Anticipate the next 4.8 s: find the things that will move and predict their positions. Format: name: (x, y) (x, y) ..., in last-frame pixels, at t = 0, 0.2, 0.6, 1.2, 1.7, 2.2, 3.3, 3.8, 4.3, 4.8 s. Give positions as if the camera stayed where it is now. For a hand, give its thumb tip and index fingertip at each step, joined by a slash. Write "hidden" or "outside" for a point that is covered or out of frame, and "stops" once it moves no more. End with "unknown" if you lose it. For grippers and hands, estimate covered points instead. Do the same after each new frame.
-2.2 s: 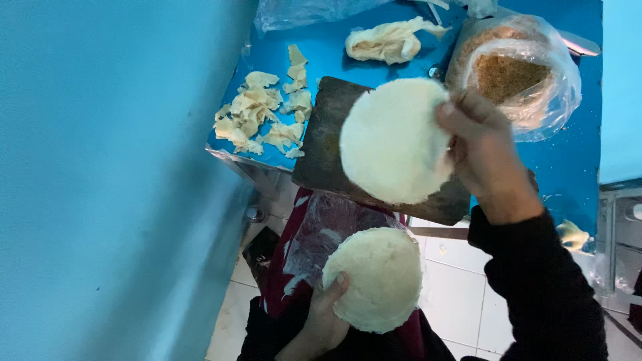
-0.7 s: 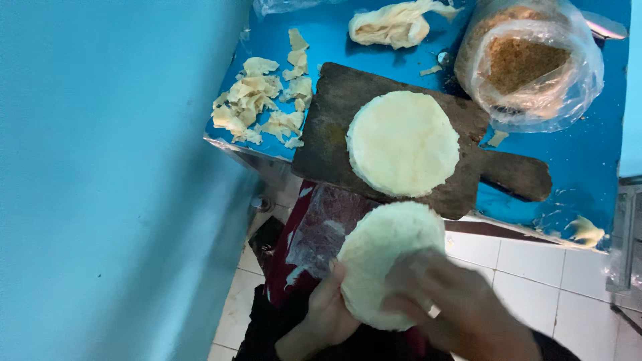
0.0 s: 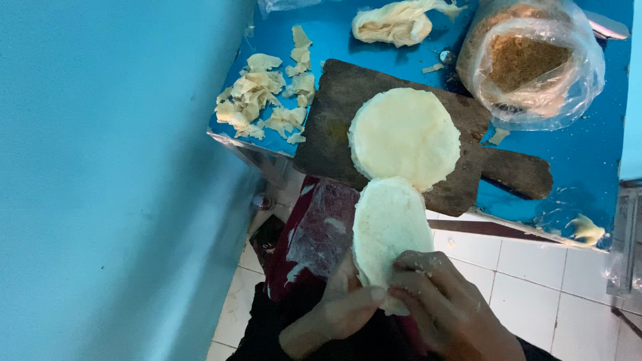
stack of thin round pastry wrappers: (391, 244) (393, 245) (399, 249) (395, 264) (389, 276) (380, 282) (386, 285) (390, 287) (390, 288) (384, 271)
thin round pastry wrapper: hidden hidden (403, 257) (403, 260) (500, 213) (420, 128) (407, 140) stops
left hand: (378, 288)/(380, 237) (392, 292)/(385, 240) (390, 274)/(388, 232) (385, 276)/(387, 243) (356, 273)/(373, 257) (350, 275)/(366, 262) (359, 276)/(376, 263) (362, 276)/(379, 266) (364, 277)/(377, 262) (337, 269)/(360, 250)
right hand: (398, 300)/(399, 282) (407, 290)/(407, 276) (427, 262)/(413, 243) (408, 254)/(420, 239) (540, 187)/(535, 179) (461, 96)/(455, 94) (413, 189)/(413, 176) (417, 189)/(415, 180) (379, 180)/(365, 142) (391, 316)/(397, 281)

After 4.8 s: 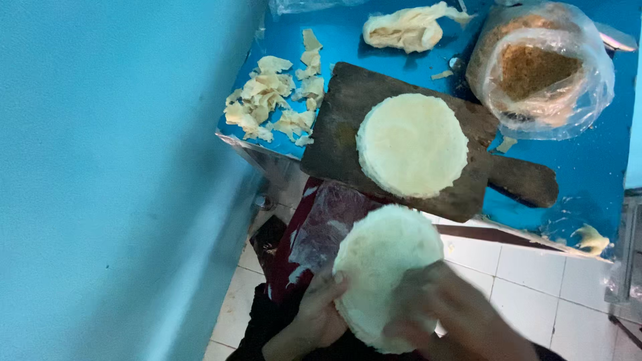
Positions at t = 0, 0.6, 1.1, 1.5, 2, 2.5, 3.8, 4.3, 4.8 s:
stack of thin round pastry wrappers: (387, 276) (387, 251) (390, 250) (391, 249) (397, 244) (398, 245) (385, 262) (377, 268) (376, 276)
left hand: (341, 272)/(363, 254) (378, 293)/(376, 235) (357, 282)/(371, 232) (364, 285)/(371, 231) (367, 272)/(382, 235) (378, 282)/(386, 235) (377, 274)/(380, 248) (365, 266)/(373, 257) (361, 265)/(373, 259)
right hand: (395, 321)/(402, 286) (413, 291)/(400, 279) (398, 303)/(397, 283) (398, 295)/(397, 280) (388, 286)/(392, 269) (394, 286)/(398, 272) (423, 247)/(423, 237) (412, 257)/(417, 239) (420, 252)/(423, 244)

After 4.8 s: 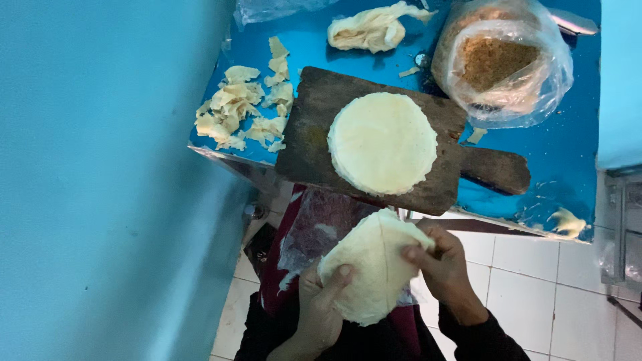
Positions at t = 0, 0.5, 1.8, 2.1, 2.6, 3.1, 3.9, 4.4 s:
stack of thin round pastry wrappers: (363, 276) (332, 262) (342, 262) (341, 261) (341, 262) (348, 264) (364, 261) (362, 258)
thin round pastry wrapper: (384, 259) (501, 222) (385, 141) stops
left hand: (347, 266)/(359, 259) (301, 265)/(314, 249) (315, 259)/(326, 243) (315, 259)/(328, 244) (313, 259)/(330, 245) (316, 258)/(331, 241) (367, 291)/(355, 237) (369, 283)/(352, 239)
right hand: (406, 248)/(409, 240) (519, 211)/(512, 187) (395, 183)/(395, 171) (392, 183)/(393, 169) (398, 190)/(389, 176) (409, 172)/(404, 155) (389, 297)/(388, 289) (383, 292)/(380, 286)

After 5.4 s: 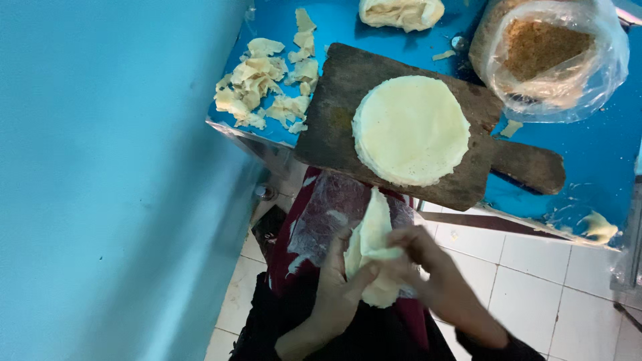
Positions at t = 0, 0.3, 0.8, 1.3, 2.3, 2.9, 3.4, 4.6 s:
stack of thin round pastry wrappers: (370, 251) (374, 268) (372, 273) (371, 276) (355, 257) (362, 259) (363, 259) (382, 255)
thin round pastry wrapper: (383, 261) (391, 260) (390, 259) (391, 260) (473, 171) (410, 131) stops
left hand: (375, 267)/(362, 226) (371, 272)/(363, 230) (364, 261)/(372, 246) (357, 263)/(368, 250) (317, 261)/(333, 245) (327, 258)/(341, 241) (332, 255)/(348, 242) (354, 253)/(367, 233)
right hand: (394, 269)/(395, 246) (410, 244)/(410, 236) (414, 235)/(416, 233) (406, 243)/(409, 236) (515, 162)/(501, 142) (441, 129)/(451, 107) (463, 133)/(479, 115) (395, 297)/(394, 283)

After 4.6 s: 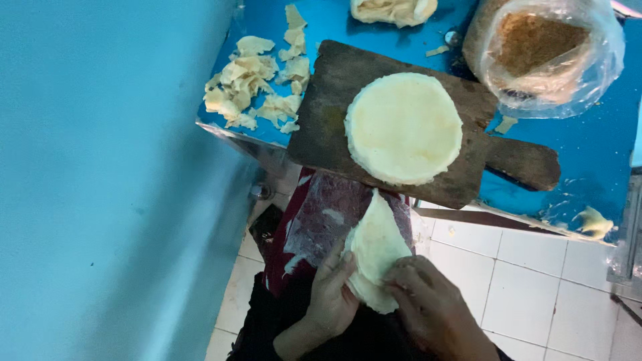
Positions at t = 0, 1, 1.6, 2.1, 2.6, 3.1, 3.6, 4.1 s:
stack of thin round pastry wrappers: (378, 254) (378, 252) (371, 258) (373, 269) (366, 268) (346, 255) (349, 255) (350, 258)
thin round pastry wrapper: hidden hidden (389, 253) (395, 257) (447, 251) (449, 173) (409, 127) (411, 129)
left hand: (350, 253)/(363, 232) (370, 258)/(371, 228) (366, 252)/(359, 227) (358, 255)/(353, 230) (331, 257)/(331, 235) (315, 250)/(323, 231) (320, 247)/(329, 231) (325, 249)/(330, 231)
right hand: (392, 296)/(391, 282) (388, 266)/(390, 256) (417, 244)/(410, 240) (412, 233)/(414, 226) (481, 229)/(478, 228) (506, 136)/(493, 128) (448, 114)/(450, 94) (445, 137)/(459, 107)

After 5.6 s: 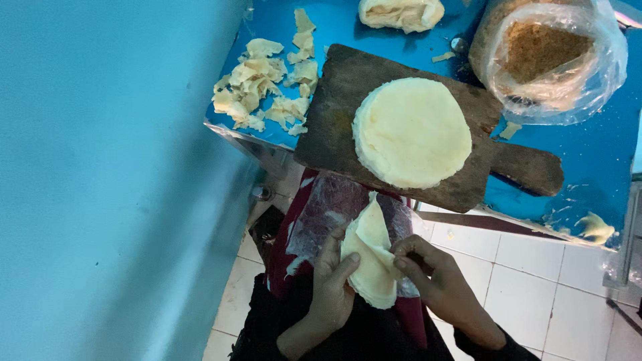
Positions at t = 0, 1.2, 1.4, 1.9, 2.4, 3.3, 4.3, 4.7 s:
stack of thin round pastry wrappers: (369, 255) (364, 245) (362, 249) (363, 250) (365, 257) (356, 257) (349, 251) (350, 253)
thin round pastry wrapper: (378, 243) (373, 237) (381, 253) (387, 251) (389, 253) (445, 245) (407, 133) (413, 134)
left hand: (358, 255)/(353, 225) (370, 263)/(359, 234) (366, 263)/(354, 227) (366, 255)/(357, 232) (363, 258)/(353, 233) (334, 248)/(343, 236) (330, 241)/(345, 234) (334, 241)/(346, 231)
right hand: (399, 262)/(395, 259) (382, 270)/(384, 253) (394, 252)/(389, 239) (409, 237)/(405, 233) (399, 241)/(398, 229) (464, 231)/(455, 221) (433, 119)/(433, 90) (471, 110)/(487, 83)

